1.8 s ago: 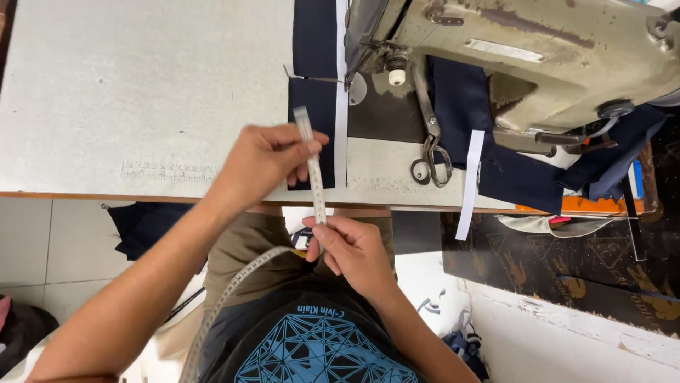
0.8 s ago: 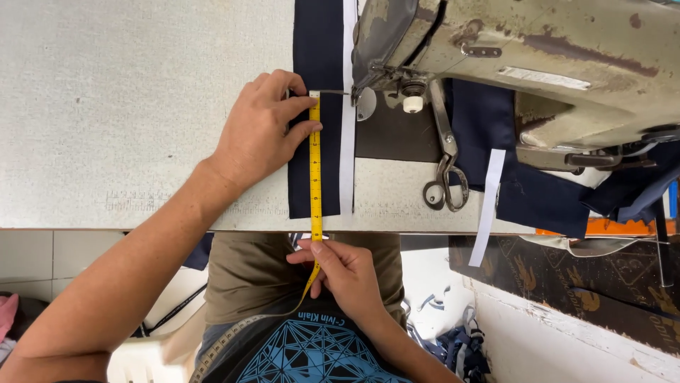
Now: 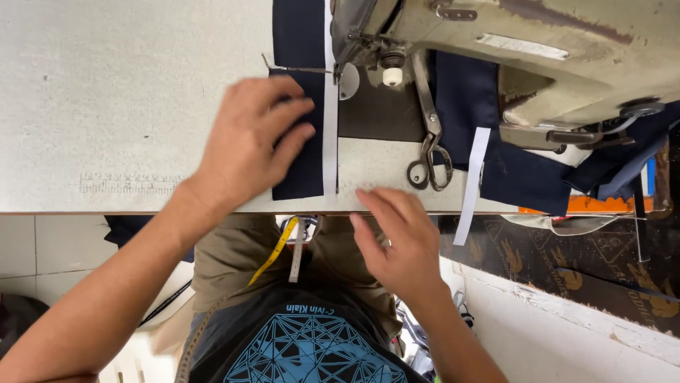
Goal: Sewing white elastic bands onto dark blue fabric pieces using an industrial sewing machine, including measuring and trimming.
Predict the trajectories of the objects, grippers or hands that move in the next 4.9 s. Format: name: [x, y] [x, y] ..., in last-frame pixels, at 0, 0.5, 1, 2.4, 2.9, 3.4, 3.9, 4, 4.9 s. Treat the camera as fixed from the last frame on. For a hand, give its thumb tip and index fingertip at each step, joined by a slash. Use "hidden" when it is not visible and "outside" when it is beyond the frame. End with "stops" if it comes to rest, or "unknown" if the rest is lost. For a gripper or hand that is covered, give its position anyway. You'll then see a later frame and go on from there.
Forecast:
navy fabric piece with white band: [304, 136] [303, 137] [304, 136] [301, 63] [301, 37] stops
navy fabric piece: [523, 179] [523, 179] [523, 179] [523, 179] [523, 179] [541, 186] [521, 223] [499, 213] [286, 153]
white elastic strip: [473, 186] [473, 186] [473, 186] [473, 186] [473, 186] [473, 186] [472, 179] [459, 192] [335, 209]
navy fabric piece with white band: [302, 33] [303, 39] [302, 34] outside hidden hidden hidden hidden hidden
left hand: [309, 126]/[309, 102] [333, 170]/[328, 145] [332, 177]/[330, 147] [328, 99]/[326, 64] [326, 72]/[329, 46] [525, 214]/[521, 197] [526, 202]/[510, 209] [501, 188]/[479, 199] [341, 208]/[325, 235]
right hand: [350, 221]/[350, 201] [335, 205]/[332, 198] [333, 217]/[332, 197] [319, 155]/[332, 114] [413, 160]/[429, 130] [539, 232]/[556, 217] [541, 236]/[569, 220] [538, 237]/[569, 218] [352, 239]/[357, 216]

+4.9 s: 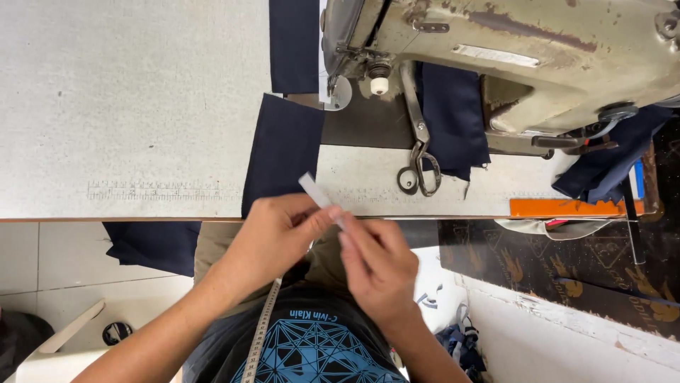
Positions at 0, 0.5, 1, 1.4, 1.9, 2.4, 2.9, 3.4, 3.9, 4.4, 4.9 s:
navy fabric piece: [283, 154] [298, 167] [305, 160] [311, 156] [312, 144] [312, 144] [301, 157] [301, 159] [298, 143] stops
white elastic strip: [331, 210] [326, 174] [329, 171] [328, 169] [332, 162] [343, 178] [326, 173] [327, 174] [322, 158] stops
left hand: [336, 206]/[321, 233] [304, 138]/[307, 138] [314, 118]/[313, 115] [317, 116]/[314, 108] [328, 142]/[338, 123] [343, 186]/[338, 182] [303, 129]/[312, 115] [302, 131]/[316, 122] [307, 112]/[319, 109] [306, 110]/[318, 106] [307, 111]/[319, 102]
right hand: [347, 236]/[351, 214] [327, 191]/[316, 178] [336, 187]/[327, 176] [336, 183]/[329, 173] [345, 191]/[333, 170] [351, 165]/[356, 144] [324, 125]/[331, 114] [324, 129]/[324, 120] [323, 137]/[326, 120] stops

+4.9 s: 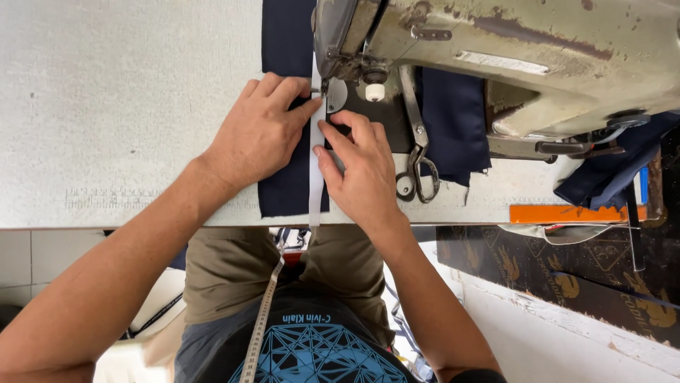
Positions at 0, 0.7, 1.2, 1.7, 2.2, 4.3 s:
navy fabric piece with white band: [288, 36] [288, 36] [288, 36] [288, 36] [288, 36] outside
navy fabric piece: [290, 162] [293, 161] [292, 159] [291, 148] [289, 113] [279, 34]
white elastic strip: [317, 160] [320, 159] [323, 159] [321, 148] [319, 120] [310, 49]
left hand: [301, 118]/[313, 109] [313, 184]/[311, 154] [309, 182]/[315, 159] [312, 204]/[318, 194] [303, 175]/[316, 162] [308, 58]/[313, 22]
right hand: [319, 150]/[320, 127] [317, 225]/[313, 221] [322, 226]/[319, 225] [317, 232]/[317, 217] [302, 218]/[315, 187] [628, 100]/[622, 84]

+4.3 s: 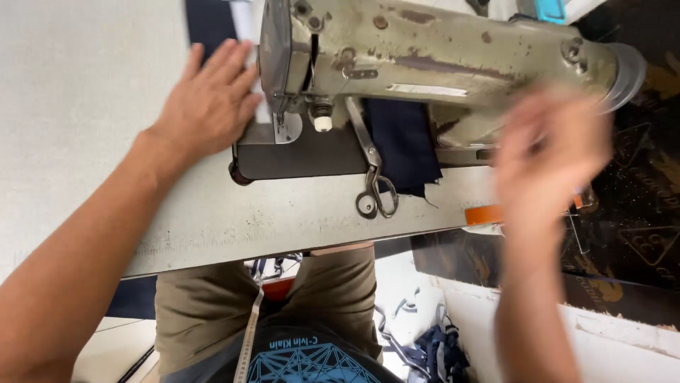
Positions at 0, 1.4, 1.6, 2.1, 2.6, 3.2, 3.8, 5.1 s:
large metal scissors: [372, 160] [291, 231] [333, 220] [231, 270] [170, 320] [217, 277] [395, 217] [395, 217]
navy fabric piece with white band: [212, 13] outside [26, 143] [41, 235] [57, 270] [48, 294] [180, 376] [194, 164]
navy fabric piece: [225, 74] [192, 237] [200, 214] [239, 176] [227, 152] stops
white elastic strip: [258, 85] [184, 205] [213, 188] [220, 179] [139, 175] stops
navy fabric piece with white band: hidden hidden hidden outside outside outside outside [162, 299]
left hand: [256, 95]/[257, 61] [185, 235]/[156, 186] [85, 161]/[106, 132] [75, 227]/[62, 225] [70, 239]/[56, 244] [29, 278]/[34, 288] [153, 368]/[173, 361] [113, 279]/[137, 284]
right hand: [534, 111]/[528, 98] [293, 277]/[295, 229] [332, 255]/[337, 208] [262, 295]/[249, 253] [222, 332]/[204, 284] [263, 303]/[247, 252] [164, 371]/[151, 327] [186, 257]/[199, 243]

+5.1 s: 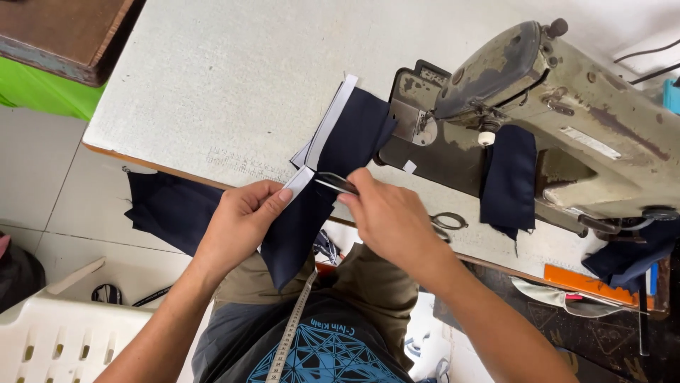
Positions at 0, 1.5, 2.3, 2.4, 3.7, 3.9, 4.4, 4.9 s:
navy fabric piece with white band: [292, 226] [261, 71] stops
navy fabric piece with white band: hidden [280, 218] [296, 157] [327, 153] [372, 144] [378, 142] [429, 240] [416, 224]
small black thread snips: [338, 183] [325, 190] [456, 180] [464, 180] hidden hidden hidden hidden
small white elastic scrap: [409, 167] [409, 167] [409, 167] [409, 167] [450, 128] stops
left hand: [283, 191]/[291, 203] [272, 205]/[280, 215] [294, 140]/[290, 153] [326, 127]/[322, 143] unknown
right hand: [346, 196]/[352, 191] [332, 205]/[341, 195] [464, 196]/[463, 176] [474, 196]/[473, 175] [449, 155]/[450, 139] [432, 194]/[381, 195] [473, 237]/[440, 197] [438, 216]/[423, 218]

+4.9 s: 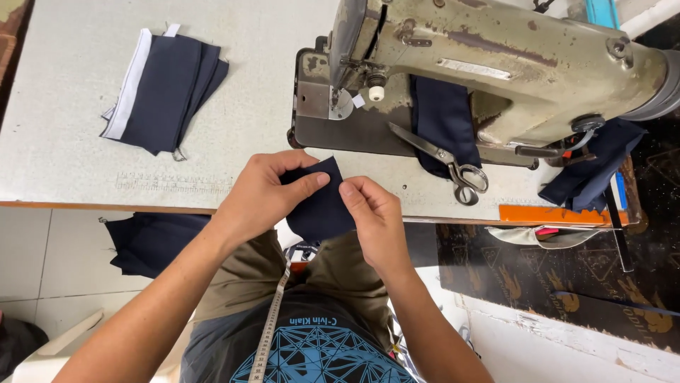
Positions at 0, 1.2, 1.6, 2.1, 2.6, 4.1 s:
navy fabric piece with white band: [317, 200] [312, 176] [311, 169] [312, 167] [311, 168] [320, 147]
left hand: [328, 179]/[333, 176] [326, 134]/[322, 124] [326, 158]/[327, 131] [327, 161]/[325, 131] [325, 160]/[325, 130] [335, 141]/[331, 112]
right hand: [350, 188]/[336, 193] [317, 171]/[323, 146] [318, 173]/[328, 144] [329, 147]/[328, 111] [383, 114]/[395, 124] [349, 110]/[361, 104]

